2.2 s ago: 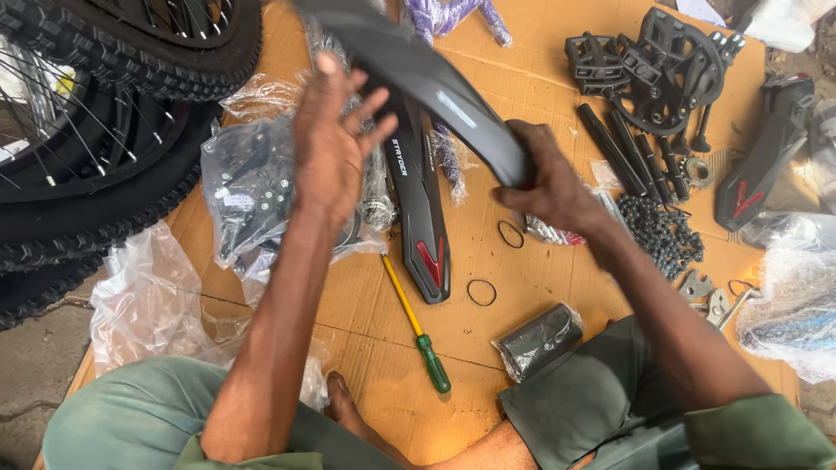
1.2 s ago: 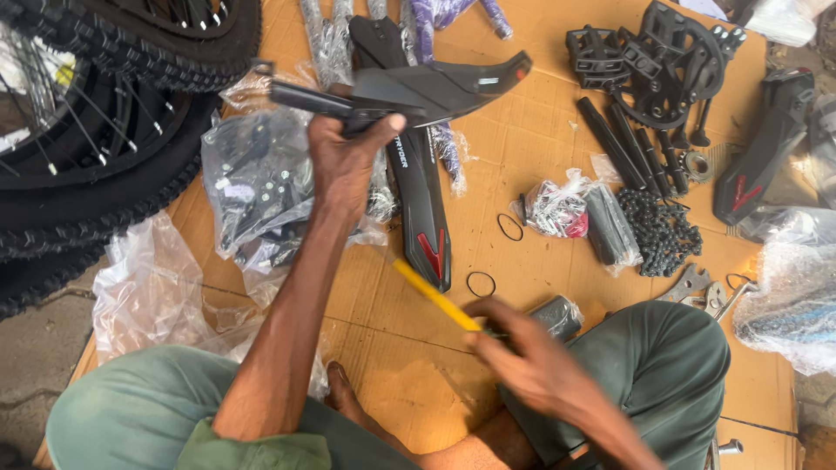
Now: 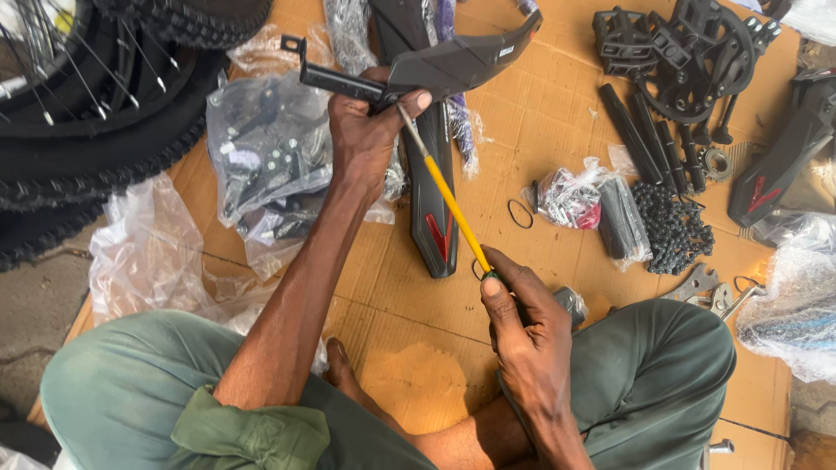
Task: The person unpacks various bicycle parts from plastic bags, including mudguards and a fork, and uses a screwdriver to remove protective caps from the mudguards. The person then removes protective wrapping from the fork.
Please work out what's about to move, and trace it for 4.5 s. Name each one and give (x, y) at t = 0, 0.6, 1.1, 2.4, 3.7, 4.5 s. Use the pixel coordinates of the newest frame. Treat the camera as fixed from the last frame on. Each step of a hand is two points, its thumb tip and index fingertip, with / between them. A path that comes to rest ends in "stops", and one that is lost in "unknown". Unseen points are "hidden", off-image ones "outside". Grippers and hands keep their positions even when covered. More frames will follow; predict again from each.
black mudguard with red chevron: (438, 68) (432, 70) (436, 82) (437, 70) (439, 75) (488, 137)
yellow screwdriver with green handle: (473, 245) (472, 237) (452, 243) (463, 218) (444, 236) (410, 290)
left hand: (428, 99)/(414, 94) (431, 103)/(420, 96) (433, 107)/(420, 103) (425, 99)/(408, 89) (421, 109)/(408, 100) (390, 52)/(393, 55)
right hand: (486, 281)/(486, 254) (483, 269)/(486, 248) (472, 265)/(458, 288) (468, 269)/(481, 231) (459, 258)/(432, 263) (530, 233)/(598, 149)

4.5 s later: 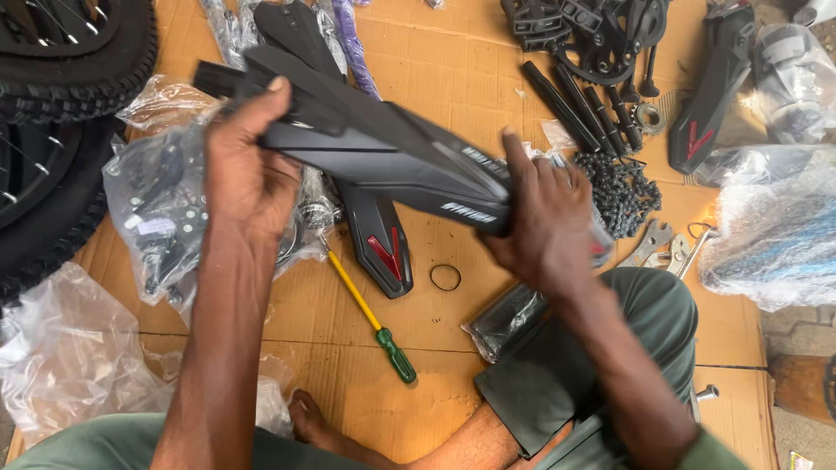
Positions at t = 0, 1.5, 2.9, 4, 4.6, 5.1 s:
black mudguard with red chevron: (392, 154) (669, 91) stops
black mudguard with red chevron: (359, 196) (336, 142) (345, 82) (303, 71) (300, 88) (309, 87)
yellow screwdriver with green handle: (370, 317) (370, 317) (370, 317) (357, 225) (352, 234) (355, 240)
left hand: (274, 83)/(281, 83) (328, 124)/(301, 108) (305, 117)/(280, 100) (295, 110)/(262, 98) (299, 111)/(275, 110) (302, 124)/(275, 130)
right hand: (475, 231)/(518, 136) (347, 204)/(394, 134) (411, 211)/(409, 196) (396, 256)/(392, 219) (390, 265)/(386, 226) (381, 261)/(390, 260)

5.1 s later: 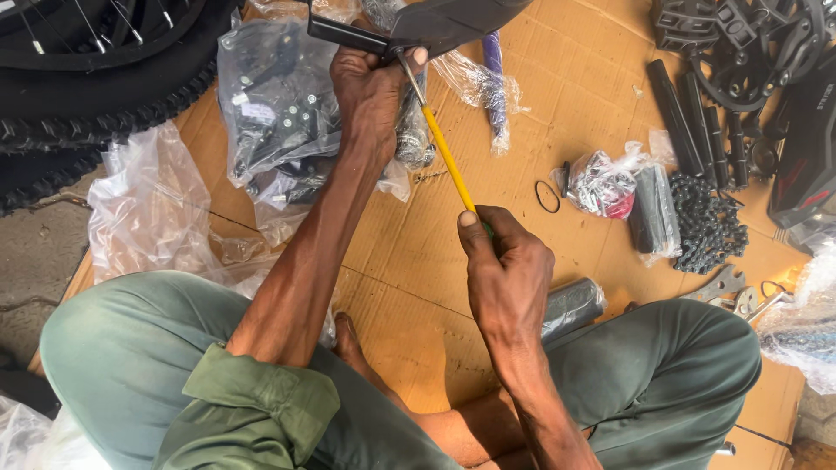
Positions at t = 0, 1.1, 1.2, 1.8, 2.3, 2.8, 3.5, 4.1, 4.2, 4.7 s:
black mudguard with red chevron: (447, 18) (445, 18) (444, 17) (445, 20) (451, 18) (446, 21) (460, 20) (502, 9) (602, 39) outside
yellow screwdriver with green handle: (460, 185) (474, 176) (472, 177) (470, 179) (474, 179) (469, 179) (454, 194) (459, 180) stops
left hand: (423, 56)/(397, 53) (421, 52)/(393, 31) (420, 50)/(393, 32) (423, 54)/(397, 32) (421, 56)/(398, 39) (422, 59)/(398, 40) (423, 61)/(398, 46) outside outside (444, 91)/(429, 66)
right hand: (469, 216)/(472, 220) (478, 216)/(490, 182) (477, 217)/(488, 183) (469, 218)/(485, 185) (476, 213)/(491, 187) (472, 210)/(482, 209) (467, 212)/(451, 233) (501, 204)/(635, 134) (530, 198)/(645, 114) (816, 157)/outside

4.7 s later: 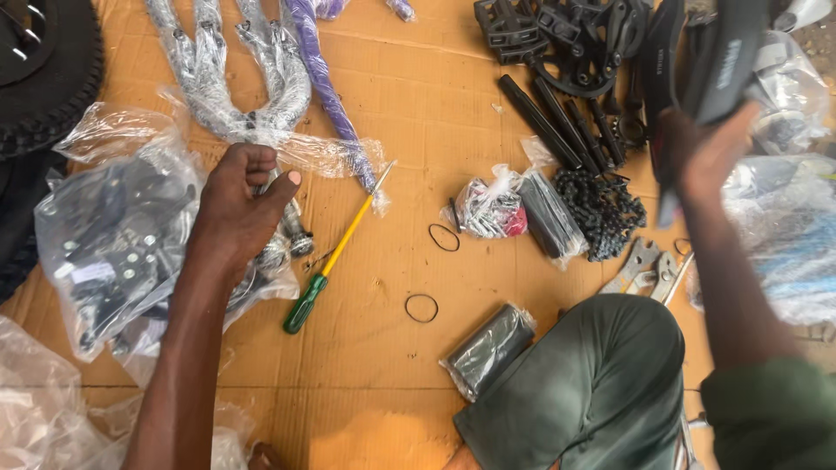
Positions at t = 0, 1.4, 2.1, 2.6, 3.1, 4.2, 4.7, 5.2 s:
black mudguard with red chevron: (721, 78) (683, 85) stops
plastic-wrapped bicycle fork with white label: (261, 120) (219, 133) (235, 133) (250, 127) (173, 156) (286, 187) (281, 191) (280, 195)
plastic-wrapped bicycle fork: (229, 120) (193, 134) (218, 129) (224, 128) (238, 139) stops
long strip of clear plastic wrap: (320, 154) (243, 88) outside stops
left hand: (297, 174)/(276, 154) (291, 178)/(267, 172) (274, 158)/(280, 164) (238, 127)/(260, 140) (205, 97)/(252, 62) (271, 154)/(266, 147) stops
right hand: (666, 118)/(729, 91) (259, 108)/(257, 103) (260, 251)/(244, 218) (325, 183)/(313, 183) (377, 270)/(334, 258) (343, 188)/(339, 186) (343, 214)/(346, 218) (365, 270)/(362, 272)

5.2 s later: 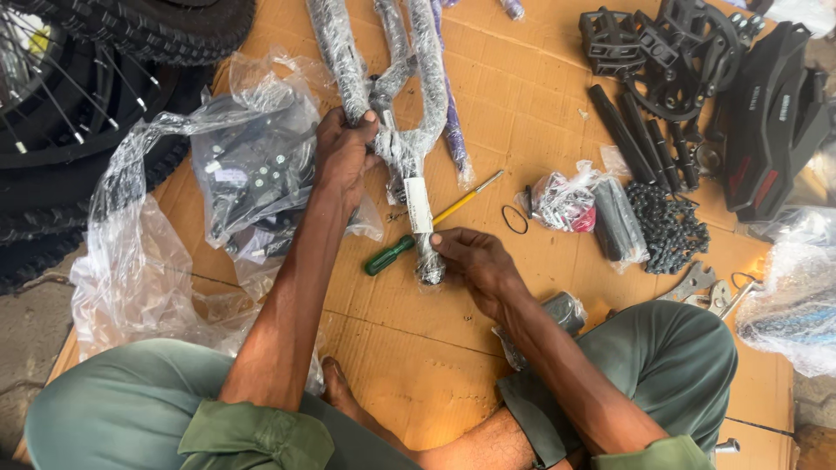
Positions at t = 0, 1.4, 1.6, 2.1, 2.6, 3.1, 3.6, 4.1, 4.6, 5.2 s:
plastic-wrapped bicycle fork with white label: (404, 146) (413, 131) (418, 128) (426, 113) (421, 120) (430, 100) (429, 101) (434, 106) (497, 111) (472, 117)
left hand: (375, 117)/(368, 110) (414, 108)/(425, 126) (412, 106)/(416, 123) (421, 91)/(420, 106) (414, 98)/(392, 114) (421, 62)/(422, 90) (408, 81)/(411, 88) (438, 94)/(417, 94) (498, 46)/(485, 53) (496, 90)/(466, 77)
right hand: (439, 237)/(433, 240) (457, 240)/(460, 248) (452, 261)/(445, 252) (457, 228)/(487, 222) (433, 272)/(428, 257) (462, 240)/(491, 208) (461, 231)/(450, 236) (438, 241)/(476, 192) (545, 200)/(503, 200) (476, 221)/(477, 210)

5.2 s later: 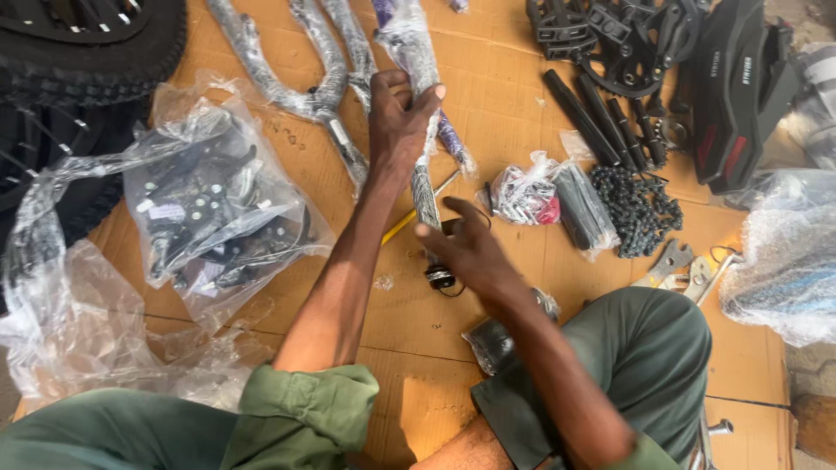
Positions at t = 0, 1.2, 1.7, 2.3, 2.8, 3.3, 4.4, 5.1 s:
plastic-wrapped bicycle fork with white label: (421, 117) (371, 188) (367, 179) (388, 156) (396, 144) (390, 149) (347, 190) (345, 190)
small crumpled scrap of clear plastic: hidden hidden hidden (450, 231) hidden hidden (420, 430) (422, 352)
left hand: (439, 88)/(409, 78) (287, 116)/(301, 144) (284, 104)/(296, 127) (330, 78)/(327, 98) (344, 62)/(343, 89) (337, 66)/(331, 88) (285, 124)/(290, 136) (277, 110)/(286, 141)
right hand: (430, 225)/(435, 213) (395, 183)/(396, 175) (443, 278)/(436, 257) (444, 206)/(456, 212) (409, 278)/(402, 264) (449, 241)/(443, 226) (428, 411)/(426, 382) (363, 191)/(362, 185)

